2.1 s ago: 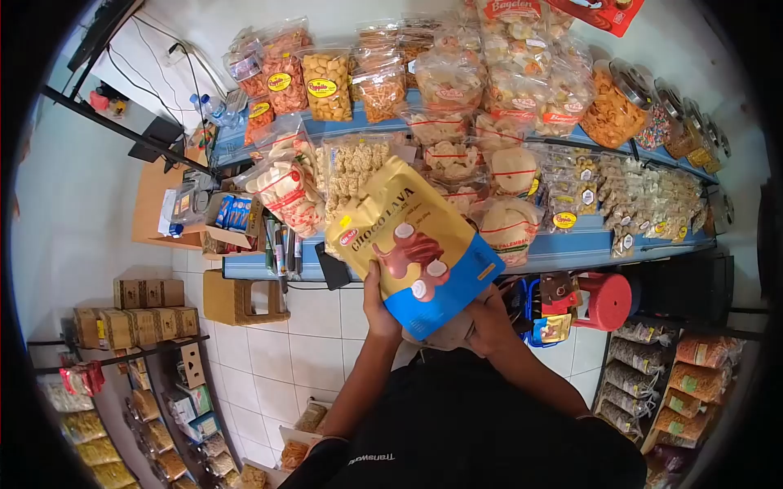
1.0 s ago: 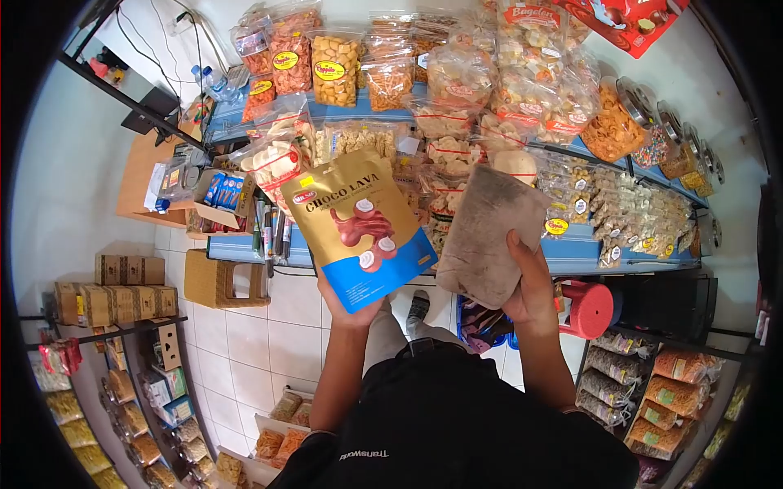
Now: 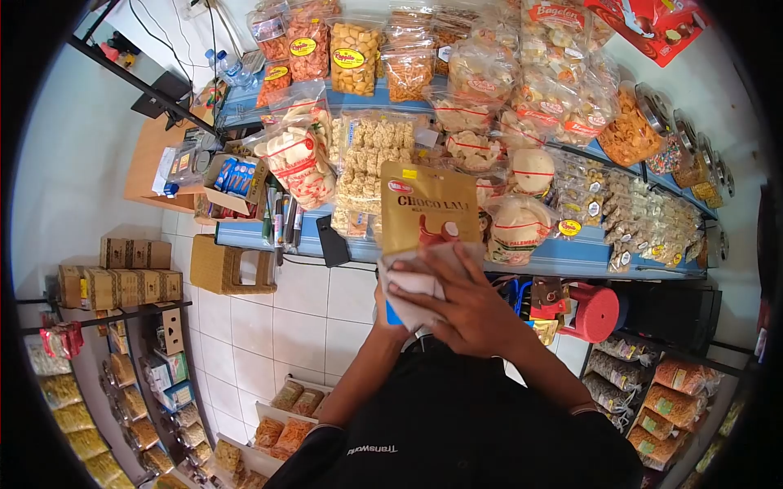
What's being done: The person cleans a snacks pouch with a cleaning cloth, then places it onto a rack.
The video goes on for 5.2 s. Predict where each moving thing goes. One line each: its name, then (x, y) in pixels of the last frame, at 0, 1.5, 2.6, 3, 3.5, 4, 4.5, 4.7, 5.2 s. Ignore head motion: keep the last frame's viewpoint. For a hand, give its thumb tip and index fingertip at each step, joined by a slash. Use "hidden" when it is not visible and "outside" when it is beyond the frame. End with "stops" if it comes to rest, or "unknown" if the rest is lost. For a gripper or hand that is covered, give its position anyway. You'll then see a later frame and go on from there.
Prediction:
grey cleaning cloth: (422, 281) (446, 296) (412, 299) (387, 266) (299, 238) (311, 296) (328, 251) (310, 296) (482, 249)
gold and blue Choco Lava pouch: (428, 238) (397, 266) (399, 274) (381, 284) (347, 288) (349, 259) (357, 261) (360, 245) (399, 183)
left hand: (388, 262)/(417, 248) (373, 250)/(407, 226) (372, 273)/(398, 256) (309, 268)/(360, 244) (287, 266)/(325, 235) (288, 239)/(338, 223) (321, 252)/(351, 233) (300, 252)/(337, 237) (292, 185)/(354, 147)
right hand: (426, 320)/(398, 290) (454, 326)/(433, 299) (406, 338)/(385, 300) (388, 299)/(375, 255) (301, 279)/(287, 232) (314, 336)/(290, 310) (326, 280)/(312, 247) (314, 332)/(287, 313) (512, 217)/(482, 207)

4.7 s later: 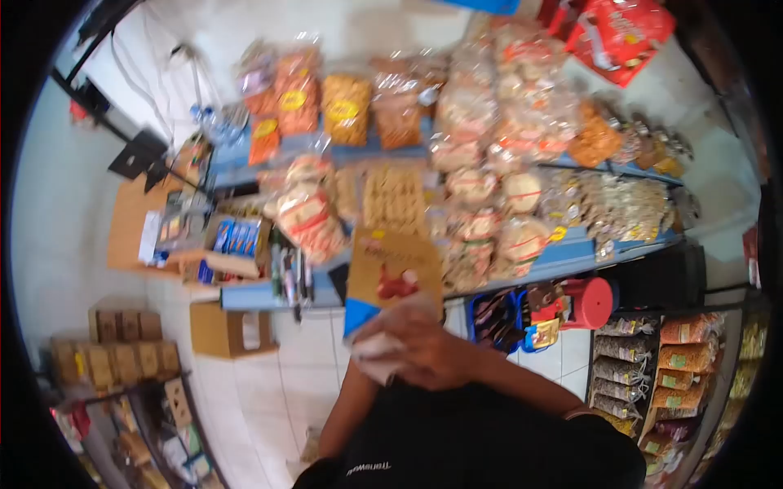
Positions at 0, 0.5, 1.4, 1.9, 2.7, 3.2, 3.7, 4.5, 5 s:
grey cleaning cloth: (385, 340) (526, 266) (666, 35) (606, 2) outside (559, 285) (496, 398) (531, 339) (524, 337)
gold and blue Choco Lava pouch: (394, 287) (450, 227) outside outside outside outside stops
left hand: (347, 304)/(376, 284) (381, 242)/(422, 202) unknown
right hand: (396, 372)/(366, 361) (545, 238)/(518, 235) (639, 7)/outside outside outside (562, 293)/(559, 282) (511, 393)/(507, 396) (543, 336)/(540, 342) (534, 335)/(534, 341)

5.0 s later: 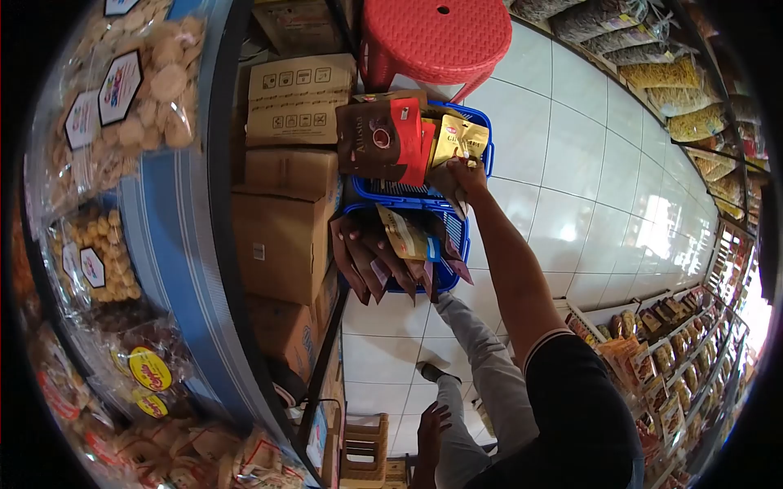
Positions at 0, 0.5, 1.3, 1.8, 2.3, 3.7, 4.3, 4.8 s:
grey cleaning cloth: (447, 183) (459, 183) (454, 480) outside hidden outside outside outside
gold and blue Choco Lava pouch: (459, 147) (454, 158) outside outside hidden outside outside outside
left hand: (436, 414)/(436, 404) (438, 411)/(437, 401) outside/(360, 476) outside outside outside outside outside
right hand: (451, 164)/(465, 160) (467, 164)/(471, 163) (439, 480)/(429, 464) outside unknown

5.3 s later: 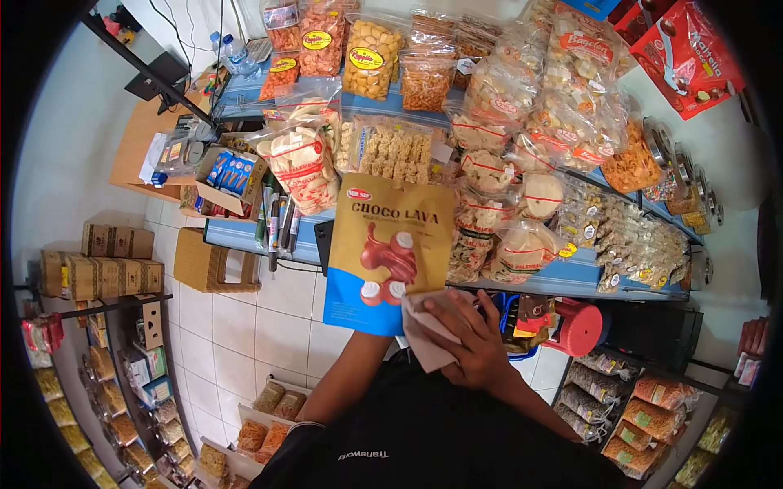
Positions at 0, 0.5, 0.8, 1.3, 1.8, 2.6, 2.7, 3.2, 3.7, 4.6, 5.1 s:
grey cleaning cloth: (433, 328) (440, 260) (435, 288) (411, 303) (456, 274) (371, 238) (376, 226) (327, 275) (377, 300) (366, 215) (423, 262)
gold and blue Choco Lava pouch: (389, 256) (414, 273) (407, 251) (371, 195) (313, 216) (356, 265) (350, 265) (355, 235) (343, 230) (332, 261) (371, 194)
left hand: (386, 233)/(413, 216) (405, 259)/(430, 242) (404, 250)/(425, 239) (333, 220)/(288, 191) (268, 223)/(318, 206) (310, 251)/(360, 235) (315, 245)/(360, 229) (357, 257)/(389, 244) (320, 235)/(356, 221) (310, 218)/(358, 205) (350, 181)/(393, 156)
right hand: (441, 355)/(422, 324) (438, 298)/(431, 253) (440, 323)/(424, 279) (429, 270)/(432, 237) (490, 278)/(472, 255) (369, 282)/(348, 226) (378, 269)/(365, 214) (329, 312)/(301, 275) (388, 332)/(353, 302) (344, 263)/(330, 205) (409, 304)/(399, 245)

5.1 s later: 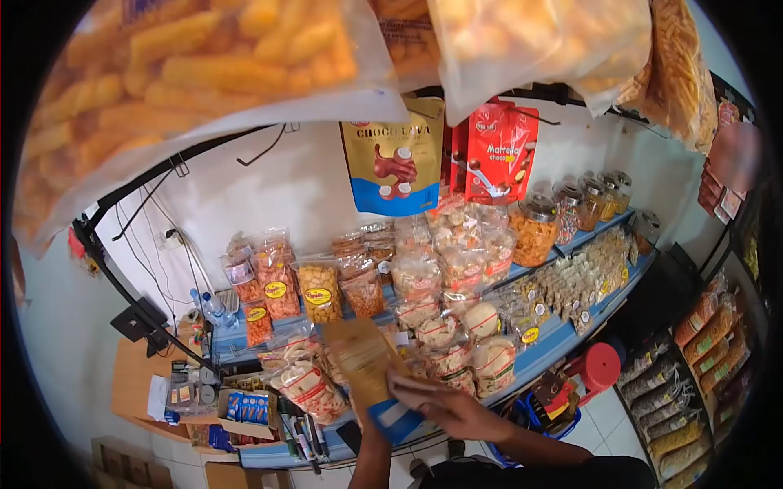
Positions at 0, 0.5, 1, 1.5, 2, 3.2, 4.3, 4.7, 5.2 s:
grey cleaning cloth: (414, 390) (513, 267) (493, 231) (459, 194) (466, 282) (564, 410) (563, 426) stops
gold and blue Choco Lava pouch: (374, 378) (459, 216) (441, 205) (410, 175) stops
red snack pouch: hidden hidden hidden hidden hidden (564, 402) (559, 414) (554, 410) (550, 413)
left hand: (359, 377)/(374, 356) (443, 226)/(414, 181) (389, 197)/(373, 172) (359, 172)/(355, 162) (373, 257)/(369, 246) (562, 441)/(561, 441) (567, 414)/(560, 410) (568, 415)/(568, 406) (561, 423)/(563, 414)
right hand: (418, 410)/(399, 389) (478, 264)/(470, 251) (460, 237)/(453, 227) (432, 198)/(427, 194) (483, 265)/(470, 261) (566, 406)/(569, 407) (565, 422)/(565, 422) stops

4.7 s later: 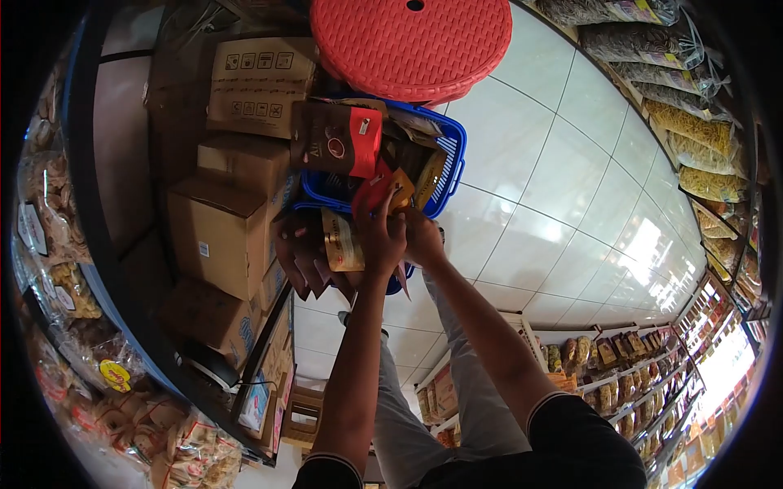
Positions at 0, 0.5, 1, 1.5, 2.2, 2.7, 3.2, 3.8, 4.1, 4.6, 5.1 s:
grey cleaning cloth: (416, 238) (427, 207) (412, 250) (430, 352) outside outside hidden outside outside outside outside
gold and blue Choco Lava pouch: (429, 178) (426, 174) (434, 174) (429, 258) outside outside outside outside outside outside outside
orange-yellow snack pouch: (398, 192) (405, 184) (398, 172) (400, 184) hidden hidden hidden hidden hidden hidden hidden
left hand: (403, 215)/(389, 189) (409, 218)/(398, 192) (388, 216)/(389, 188) (418, 285)/(388, 244) outside outside outside outside outside outside outside
right hand: (394, 227)/(398, 218) (425, 198)/(426, 174) (401, 224)/(407, 192) (423, 336)/(414, 292) outside outside outside outside outside outside outside

